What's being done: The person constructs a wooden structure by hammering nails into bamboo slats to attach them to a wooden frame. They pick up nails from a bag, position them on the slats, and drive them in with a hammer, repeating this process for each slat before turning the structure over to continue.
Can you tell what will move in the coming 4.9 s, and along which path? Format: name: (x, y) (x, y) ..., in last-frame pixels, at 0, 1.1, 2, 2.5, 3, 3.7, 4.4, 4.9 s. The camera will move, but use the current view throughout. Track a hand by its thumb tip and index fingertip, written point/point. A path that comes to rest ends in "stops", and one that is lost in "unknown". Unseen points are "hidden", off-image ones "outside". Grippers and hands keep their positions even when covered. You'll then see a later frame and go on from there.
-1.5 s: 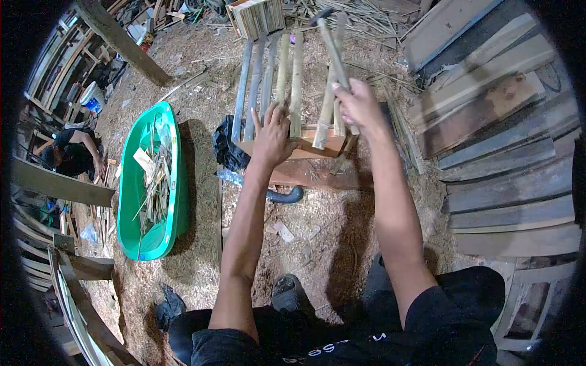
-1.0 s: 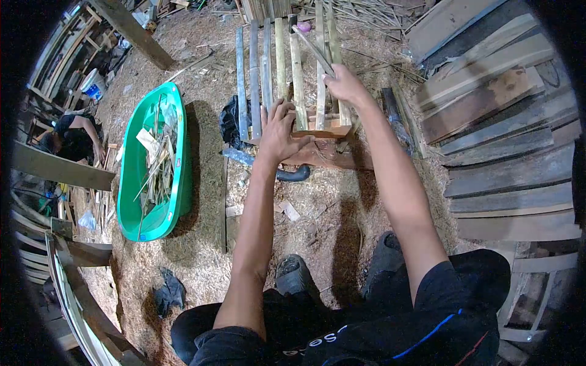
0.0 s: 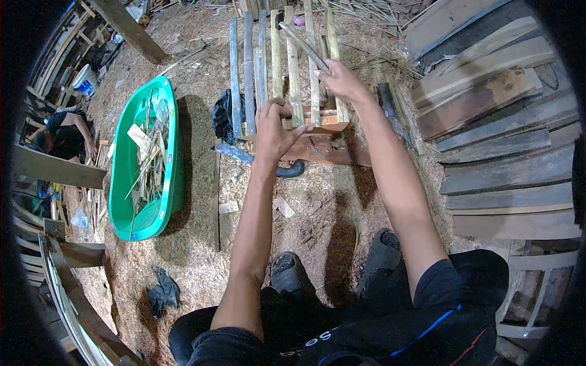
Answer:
hammer with wooden handle: (304, 46) (303, 46) (298, 48) (298, 49) (314, 55) (336, 97) (338, 91) (338, 100)
left hand: (309, 128)/(290, 115) (317, 127)/(304, 107) (318, 128)/(305, 105) (316, 120)/(312, 97) (311, 111)/(310, 92) (312, 105)/(307, 89) stops
right hand: (314, 73)/(319, 74) (314, 72)/(316, 71) (310, 78)/(313, 73) (310, 76)/(315, 69) (327, 89)/(329, 83) (360, 134)/(360, 113) stops

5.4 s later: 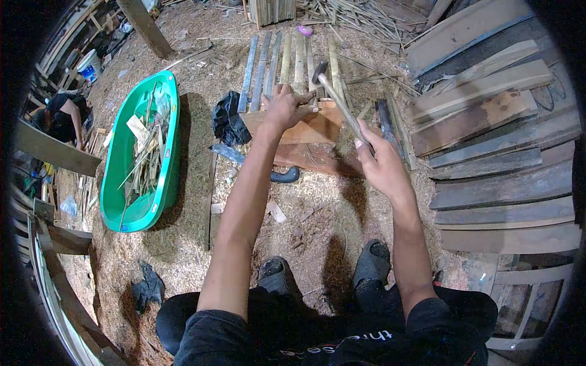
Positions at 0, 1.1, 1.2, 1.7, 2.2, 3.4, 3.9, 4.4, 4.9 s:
hammer with wooden handle: (340, 104) (339, 114) (344, 100) (347, 93) (348, 96) (323, 61) stops
right hand: (360, 142)/(360, 121) (362, 142)/(362, 118) (364, 140)/(365, 118) (363, 139)/(362, 120) (358, 132)/(357, 125) (312, 86)/(317, 85) (316, 86)/(320, 85) (318, 78)/(321, 84) (318, 79)/(322, 83)

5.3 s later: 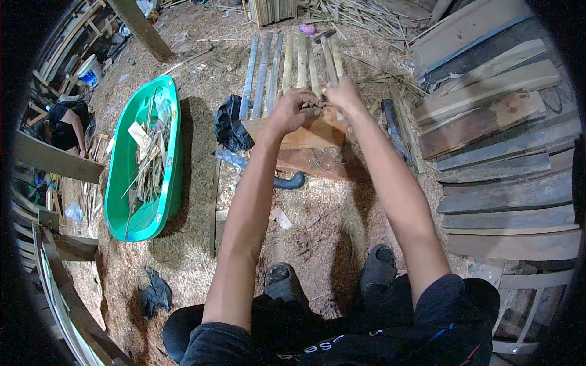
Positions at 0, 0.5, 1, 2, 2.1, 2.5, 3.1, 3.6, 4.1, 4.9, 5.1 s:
hammer with wooden handle: (330, 62) (345, 114) (349, 113) (350, 116) (355, 102) (354, 108) stops
right hand: (326, 85)/(331, 84) (369, 145)/(373, 149) (372, 145)/(374, 142) (375, 142)/(379, 147) (378, 138)/(381, 145) (377, 142)/(380, 149) (371, 138)/(373, 142) (370, 141)/(372, 144) (380, 139)/(376, 121) (383, 137)/(379, 119) (382, 138)/(378, 117)

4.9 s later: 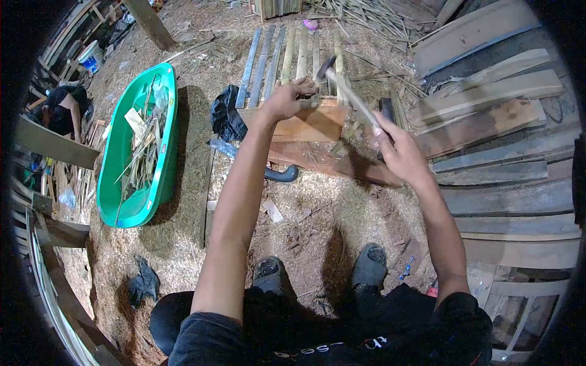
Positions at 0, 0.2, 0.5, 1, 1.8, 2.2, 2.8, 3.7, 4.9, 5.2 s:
hammer with wooden handle: (353, 97) (352, 101) (359, 85) (360, 88) (354, 99) (348, 110) (360, 90) (364, 93) (330, 126) (327, 123)
left hand: (316, 105)/(319, 89) (314, 106)/(316, 90) (312, 105)/(315, 89) (312, 107)/(314, 88) (314, 107)/(309, 77) (313, 106)/(310, 77) (303, 121)/(307, 88) (324, 102)/(306, 80) (304, 88)/(298, 72) (280, 86)/(245, 72)
right hand: (379, 131)/(376, 113) (378, 132)/(375, 111) (382, 126)/(382, 105) (381, 129)/(380, 112) (382, 128)/(381, 111) (376, 135)/(373, 119) (333, 103)/(350, 106) (334, 105)/(349, 111) (329, 156)/(333, 151) (330, 154)/(325, 157)

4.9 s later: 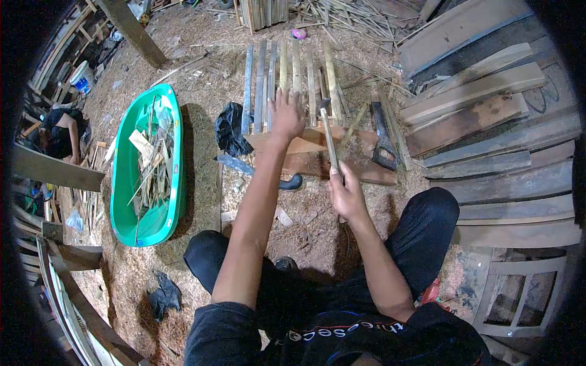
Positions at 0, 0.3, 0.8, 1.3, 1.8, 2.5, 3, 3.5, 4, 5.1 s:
hammer with wooden handle: (330, 142) (328, 141) (334, 136) (338, 136) (330, 164) (347, 140) (327, 167) (347, 134) (327, 172) (351, 138)
left hand: (303, 106)/(297, 92) (282, 107)/(249, 96) (255, 108)/(248, 119) (256, 118)/(249, 128) stops
right hand: (331, 168)/(334, 162) (333, 168)/(328, 170) (338, 173)/(330, 170) (340, 189)/(328, 185) (335, 191)/(327, 193) (348, 187)/(335, 195) (333, 197)/(330, 203) (347, 194)/(334, 201) (333, 202)/(332, 207) (345, 200)/(342, 202)

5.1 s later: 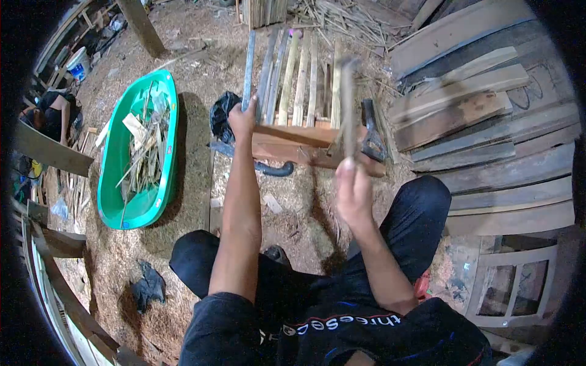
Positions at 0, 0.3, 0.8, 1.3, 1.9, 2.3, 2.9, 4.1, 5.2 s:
hammer with wooden handle: (348, 112) (338, 122) (409, 88) (357, 99) (359, 104) (359, 109) stops
pale bamboo slat: (313, 81) (314, 81) (315, 86) (316, 86) (316, 88) (316, 87) (318, 75) (327, 74) (321, 83)
left hand: (254, 97)/(246, 109) (256, 94)/(248, 105) (257, 105)/(250, 112) (264, 105)/(250, 114) (264, 110)/(252, 114) (295, 95)/(277, 76) (320, 108)/(315, 86) (321, 111)/(320, 90) (261, 96)/(250, 109)
right hand: (342, 167)/(339, 173) (340, 164)/(336, 171) (375, 106)/(362, 115) (340, 120)/(334, 122) (340, 123)/(335, 122) (338, 126)/(335, 125) (339, 126)/(336, 125) (334, 127)/(333, 127) (340, 116)/(335, 116)

